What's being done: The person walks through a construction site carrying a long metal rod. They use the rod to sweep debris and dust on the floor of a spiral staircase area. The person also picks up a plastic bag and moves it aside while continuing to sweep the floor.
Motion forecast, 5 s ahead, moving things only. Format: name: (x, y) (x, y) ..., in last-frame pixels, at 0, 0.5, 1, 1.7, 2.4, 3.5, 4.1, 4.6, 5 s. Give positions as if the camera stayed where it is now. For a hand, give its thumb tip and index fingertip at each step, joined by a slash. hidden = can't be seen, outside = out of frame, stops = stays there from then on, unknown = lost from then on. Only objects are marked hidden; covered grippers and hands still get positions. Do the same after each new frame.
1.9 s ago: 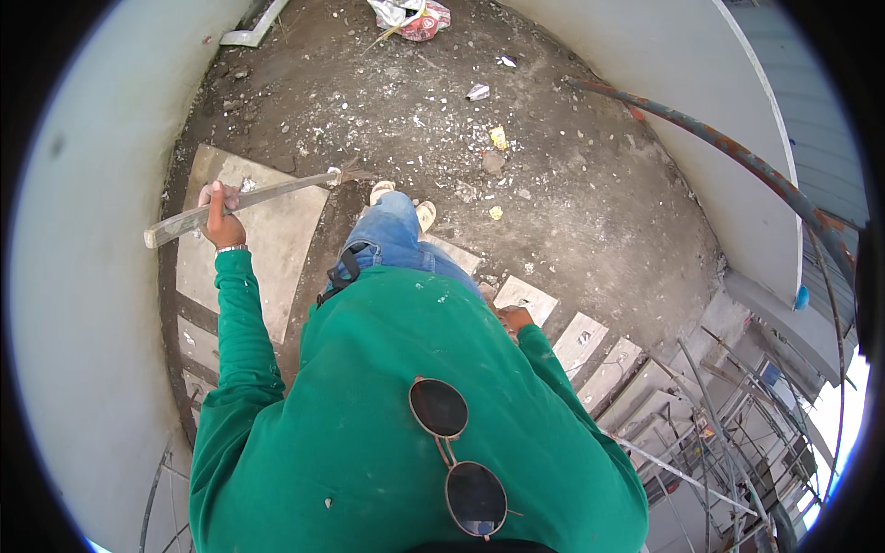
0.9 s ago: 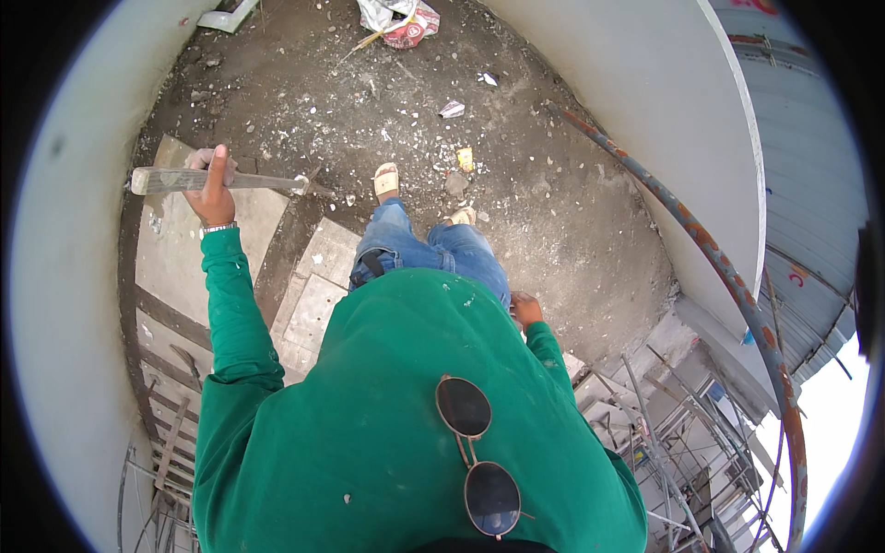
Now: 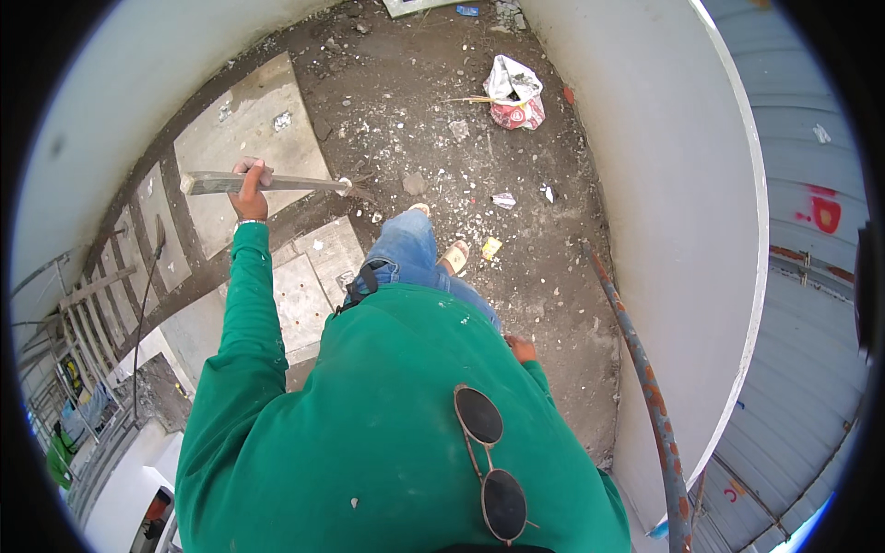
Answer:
wooden-handled broom: (283, 182) (245, 176) (227, 158) (247, 183) (240, 128) (195, 132) outside outside outside
left hand: (258, 161)/(262, 168) (211, 168)/(216, 173) (189, 152)/(194, 154) (170, 195)/(178, 194) (199, 131)/(204, 134) (179, 123)/(183, 124) outside outside outside
right hand: (504, 339)/(502, 336) (500, 257)/(498, 262) (513, 217)/(509, 211) (541, 169)/(538, 174) (498, 56)/(497, 62) outside (398, 61)/(398, 67) (300, 118)/(306, 122) (296, 113)/(296, 119)

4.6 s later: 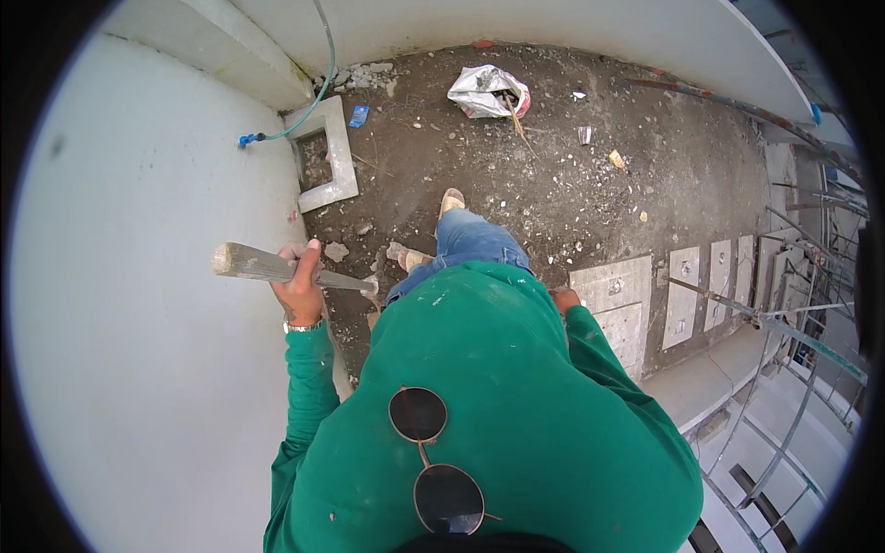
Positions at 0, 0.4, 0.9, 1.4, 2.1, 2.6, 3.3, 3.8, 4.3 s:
wooden-handled broom: (332, 279) (387, 131) (485, 50) (497, 41) (530, 48) (538, 65) (519, 127) (570, 142) (675, 159)
white and red plastic sack: (489, 93) (489, 93) (489, 93) (489, 93) (491, 94) (501, 91) (610, 271) (596, 343) (592, 334)
left hand: (315, 242)/(312, 263) (361, 112)/(361, 134) (468, 35)/(461, 47) outside/(493, 3) (542, 15)/(533, 19) (546, 49)/(534, 54) (527, 130)/(512, 135) (590, 146)/(579, 139) (692, 155)/(686, 145)
right hand: (545, 296)/(544, 292) (534, 301)/(532, 302) (524, 161)/(526, 167) (516, 108)/(519, 116) (511, 110)/(517, 117) (526, 114)/(524, 118) (606, 273)/(603, 278) (587, 366)/(587, 362) (587, 341)/(590, 343)

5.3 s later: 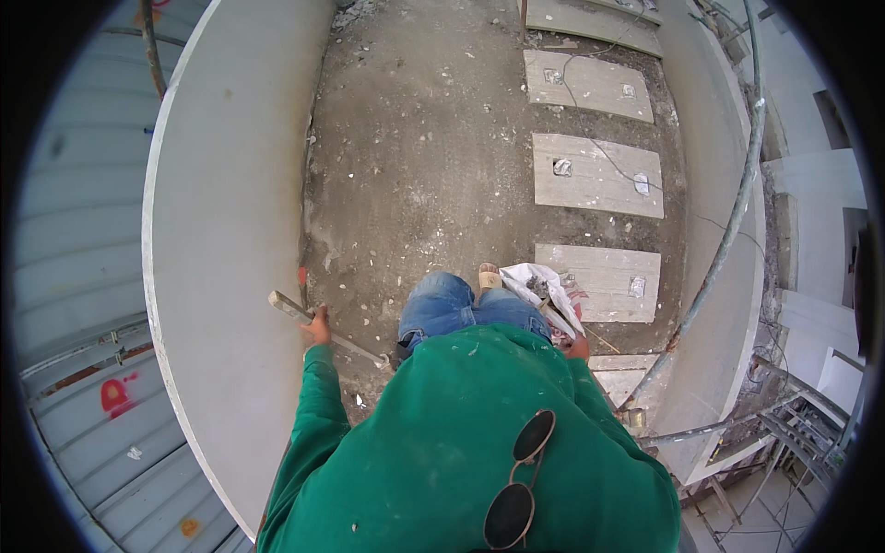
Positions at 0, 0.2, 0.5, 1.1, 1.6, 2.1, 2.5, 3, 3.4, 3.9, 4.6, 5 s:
wooden-handled broom: (342, 341) (338, 299) (339, 235) (329, 109) (344, 55) (358, 24) outside outside (347, 3) (320, 102) (432, 406) (445, 479)
white and red plastic sack: (545, 296) (551, 264) (581, 196) (545, 72) outside outside outside hidden hidden hidden hidden hidden
left hand: (324, 305)/(315, 307) (315, 264)/(305, 266) (325, 200)/(320, 206) (323, 92)/(315, 104) (350, 45)/(345, 56) (361, 18)/(363, 24) outside outside/(372, 9) (481, 34)/(497, 44) (536, 58)/(540, 55) (549, 265)/(562, 265) (446, 432)/(451, 442)
right hand: (572, 334)/(570, 330) (576, 295)/(582, 288) (596, 228)/(602, 229) (565, 79)/(563, 83) outside outside outside outside outside (273, 141)/(275, 133) (363, 422)/(348, 407) (406, 545)/(401, 532)

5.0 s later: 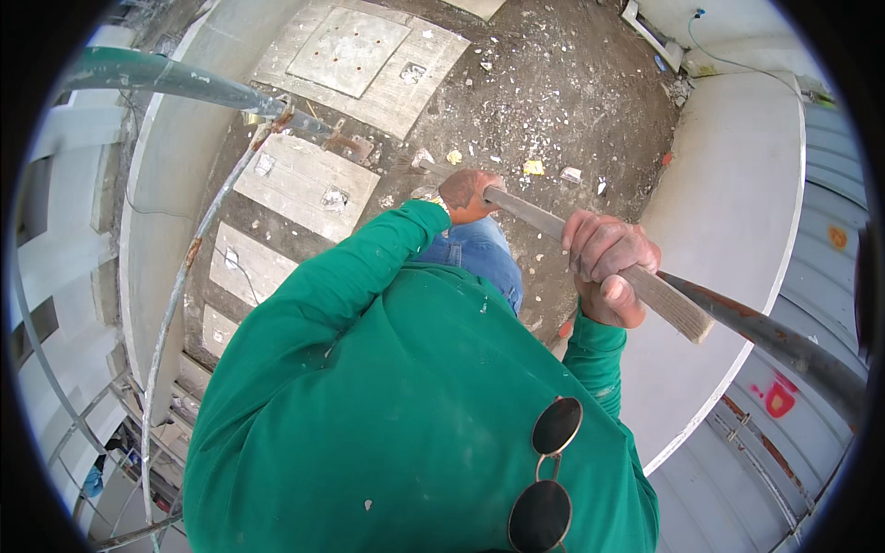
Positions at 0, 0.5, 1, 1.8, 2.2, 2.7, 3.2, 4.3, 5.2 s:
wooden-handled broom: (519, 207) (502, 67) (375, 62) (373, 37) (399, 1) (360, 39) (365, 36) (541, 75) (618, 189)
thin dry twig: (319, 123) (319, 123) (309, 101) (275, 15) outside stops
left hand: (496, 211)/(502, 189) (476, 92)/(476, 90) (384, 84)/(379, 82) (382, 62)/(380, 60) (426, 41)/(427, 38) (368, 61)/(366, 59) (390, 52)/(388, 51) (539, 126)/(549, 121) (490, 64)/(480, 60)
right hand: (611, 293)/(609, 277) (619, 66)/(626, 67) (398, 31)/(404, 31) (396, 3)/(410, 1) outside (386, 1)/outside (365, 9)/outside (611, 71)/(636, 86) (613, 173)/(616, 189)

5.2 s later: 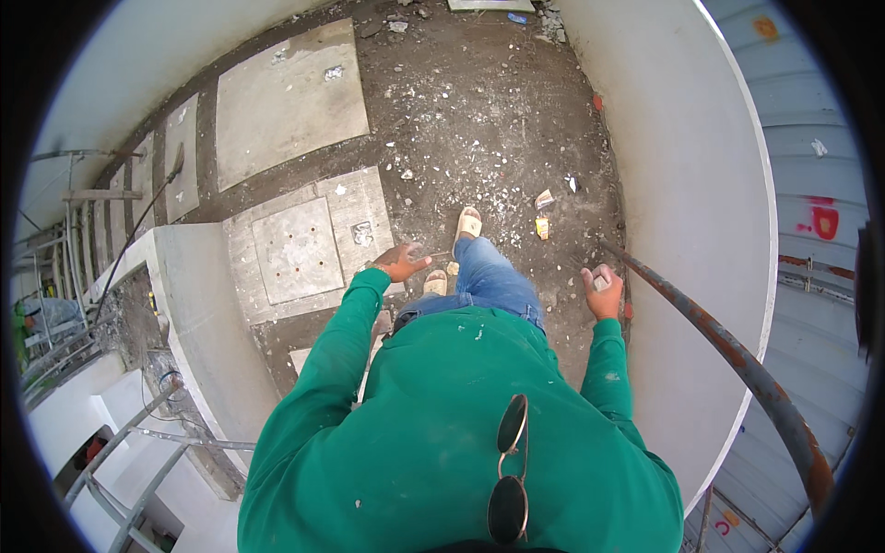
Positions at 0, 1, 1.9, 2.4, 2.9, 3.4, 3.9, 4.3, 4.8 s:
wooden-handled broom: (597, 281) outside outside outside outside outside (542, 0) (571, 29) (603, 64)
blue wrapper: (517, 18) (517, 18) (517, 18) outside (569, 124) stops
left hand: (430, 260)/(415, 244) (379, 76)/(369, 85) outside outside outside outside (518, 24)/(522, 30) (530, 57)/(534, 67) (566, 75)/(568, 83)
right hand: (586, 270)/(597, 282) outside/(631, 4) outside outside outside outside outside outside (608, 38)/(616, 40)

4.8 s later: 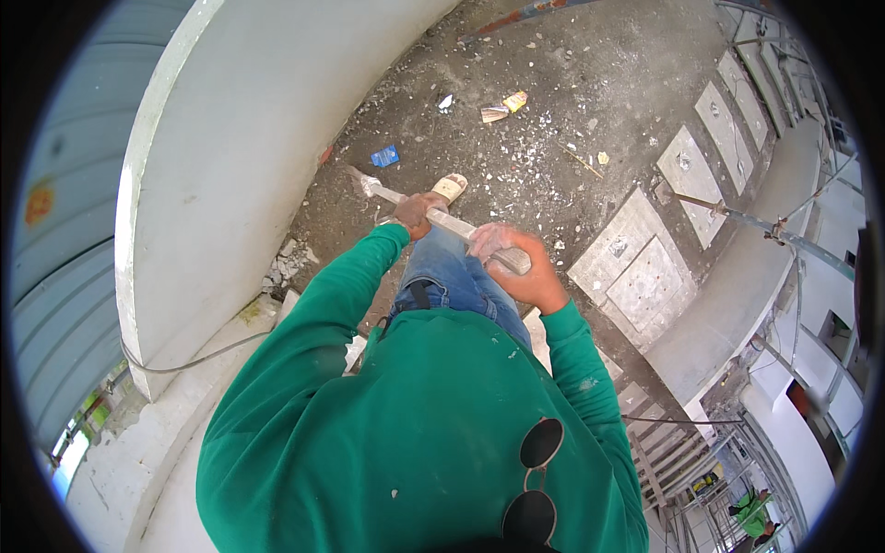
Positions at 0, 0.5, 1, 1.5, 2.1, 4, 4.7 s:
wooden-handled broom: (431, 214) (563, 132) (495, 132) (572, 90) (442, 292) (607, 46) (477, 233)
blue wrapper: (384, 156) (567, 27) hidden hidden (659, 90) stops
silvery pink wrapper: (494, 113) (580, 39) (657, 116) stops
left hand: (442, 223)/(449, 214) (562, 161)/(574, 153) (495, 153)/(500, 149) (618, 127)/(612, 123) (472, 314)/(482, 305) outside (498, 227)/(512, 215)
right hand: (500, 266)/(498, 258) (627, 234)/(638, 208) (537, 186)/(539, 170) (551, 278)/(591, 256) (434, 268)/(445, 273) (569, 39)/(577, 45) (454, 219)/(454, 225)

